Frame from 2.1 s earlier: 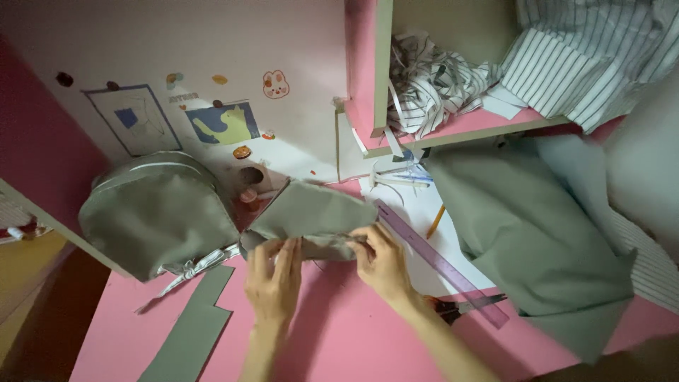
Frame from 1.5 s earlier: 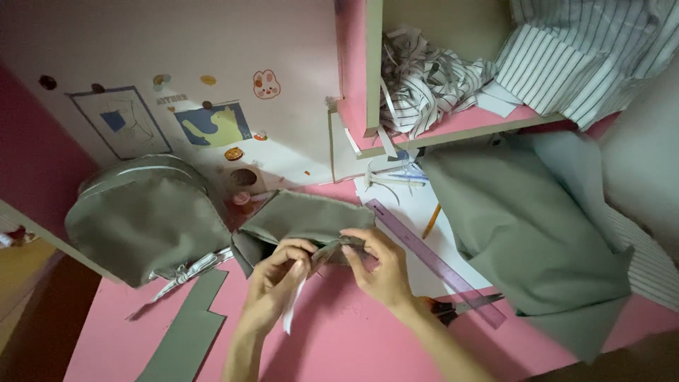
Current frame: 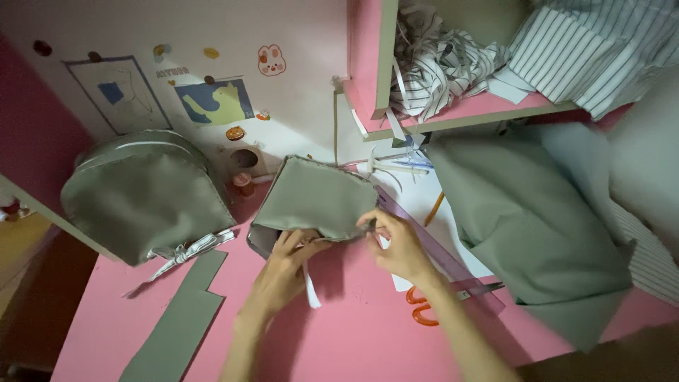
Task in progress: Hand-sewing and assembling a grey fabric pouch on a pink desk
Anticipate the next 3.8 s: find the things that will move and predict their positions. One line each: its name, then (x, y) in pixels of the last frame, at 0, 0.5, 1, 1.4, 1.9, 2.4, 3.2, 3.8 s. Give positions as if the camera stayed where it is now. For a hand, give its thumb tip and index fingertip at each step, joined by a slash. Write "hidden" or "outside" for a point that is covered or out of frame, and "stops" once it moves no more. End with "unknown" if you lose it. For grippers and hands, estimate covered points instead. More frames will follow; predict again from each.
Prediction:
left hand: (318, 256)/(329, 246) (338, 279)/(331, 258) (329, 253)/(320, 254) (323, 249)/(324, 250) (296, 300)/(319, 266) (300, 248)/(296, 259) (299, 251)/(305, 240) (340, 223)/(329, 233)
right hand: (367, 239)/(356, 225) (350, 238)/(348, 233) (349, 239)/(348, 232) (349, 238)/(349, 232) (355, 240)/(348, 243) (346, 247)/(353, 246) (361, 250)/(352, 246) (350, 245)/(346, 239)

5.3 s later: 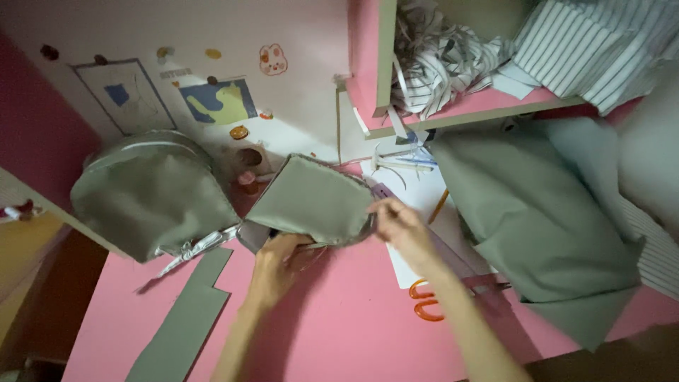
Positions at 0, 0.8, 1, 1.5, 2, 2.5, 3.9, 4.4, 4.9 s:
sewing needle with thread: (373, 209) (500, 212) (536, 200) (426, 217) (344, 230) (359, 220) (371, 209) stops
left hand: (314, 251)/(314, 245) (307, 250)/(320, 234) (310, 252)/(322, 237) (310, 256)/(307, 227) (318, 245)/(313, 226) (336, 238)/(315, 204) unknown
right hand: (378, 211)/(368, 211) (529, 197)/(530, 192) (564, 167)/(570, 177) (433, 189)/(435, 171) (349, 233)/(344, 230) (362, 222)/(356, 219) (372, 213)/(370, 211) stops

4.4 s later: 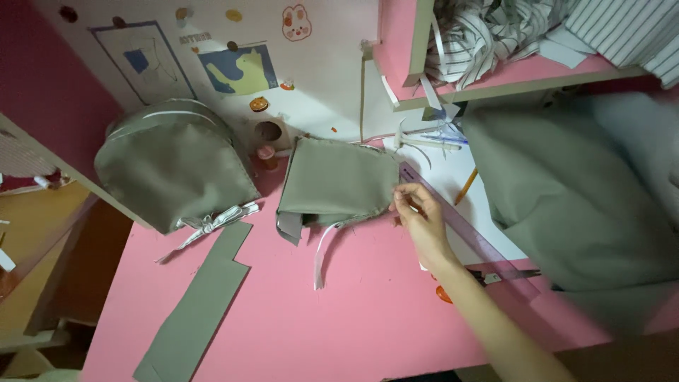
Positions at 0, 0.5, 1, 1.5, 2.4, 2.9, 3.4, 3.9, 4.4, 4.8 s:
sewing needle with thread: (396, 190) (399, 189) (401, 187) (404, 187) (375, 208) (378, 206) (382, 203) (387, 200) (360, 217) (365, 217)
right hand: (398, 194)/(395, 192) (400, 194)/(396, 193) (405, 191)/(401, 189) (406, 189)/(402, 188) (381, 203)/(378, 201) (529, 172)/(532, 165) (600, 153)/(600, 149) (392, 210)/(390, 201) (364, 227)/(363, 222) (371, 222)/(368, 218)

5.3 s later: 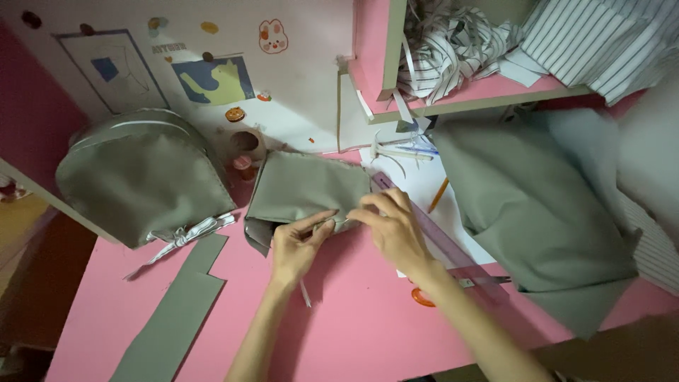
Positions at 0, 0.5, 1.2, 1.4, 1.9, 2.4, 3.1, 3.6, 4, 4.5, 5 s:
right hand: (373, 217)/(354, 216) (364, 206)/(348, 213) (364, 203)/(342, 207) (363, 200)/(342, 207) (363, 206)/(344, 212) (367, 205)/(343, 209) (359, 204)/(342, 219) (358, 210)/(350, 221) (355, 207)/(349, 220) (351, 209)/(347, 223) (346, 209)/(339, 222)

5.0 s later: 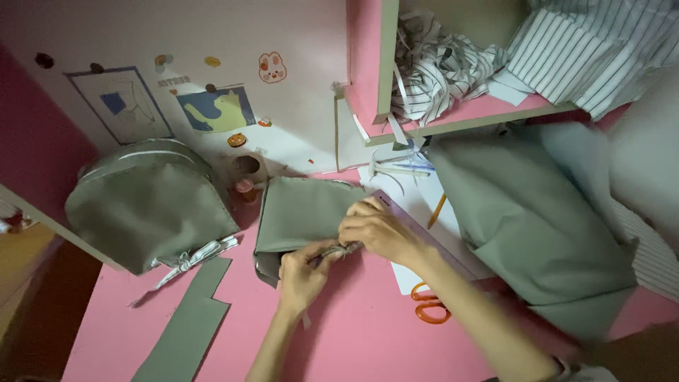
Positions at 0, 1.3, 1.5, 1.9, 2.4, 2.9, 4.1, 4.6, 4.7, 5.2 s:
small grey fabric pouch with white zipper tail: (312, 218) (312, 219) (294, 212) (305, 218) (309, 221) (312, 223) (312, 224) (295, 217) stops
sewing needle with thread: (344, 245) (347, 244) (339, 280) (338, 244) (343, 250) (344, 249) (404, 240) hidden hidden hidden
left hand: (341, 252)/(339, 246) (340, 246)/(339, 235) (314, 236)/(312, 224) (335, 247)/(333, 236) (338, 247)/(336, 237) (342, 251)/(343, 242) (339, 248)/(339, 235) (317, 239)/(315, 227) stops
right hand: (347, 230)/(340, 243) (349, 261)/(349, 265) (341, 279)/(341, 277) (341, 248)/(343, 246) (348, 258)/(349, 260) (345, 250)/(348, 252) (430, 249)/(421, 243) (394, 344)/(395, 356) (405, 363)/(421, 378) (419, 352)/(420, 350)

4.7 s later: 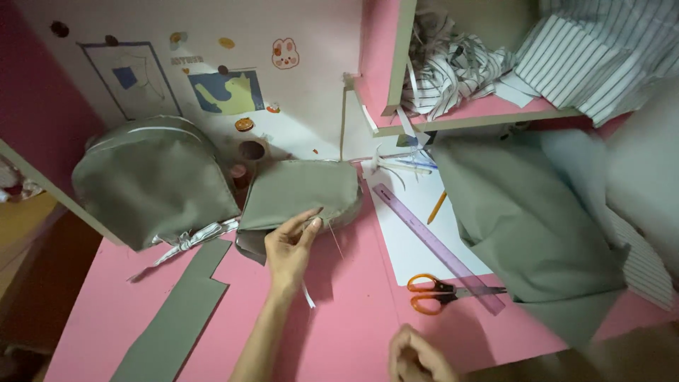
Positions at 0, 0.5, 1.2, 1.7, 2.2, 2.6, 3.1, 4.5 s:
sewing needle with thread: hidden hidden (342, 239) (335, 236) (335, 236) (343, 274) (334, 240) hidden
left hand: (319, 221)/(316, 210) (318, 223)/(316, 214) (329, 228)/(323, 215) (327, 224)/(321, 214) (331, 227)/(324, 217) (318, 224)/(314, 213) (331, 228)/(323, 213) (325, 232)/(332, 210)
right hand: (401, 347)/(416, 361) (414, 338)/(415, 336) (346, 239)/(345, 238) (338, 239)/(339, 236) (337, 244)/(336, 246) (343, 280)/(349, 281) (334, 251)/(337, 246) (512, 301)/(513, 307)

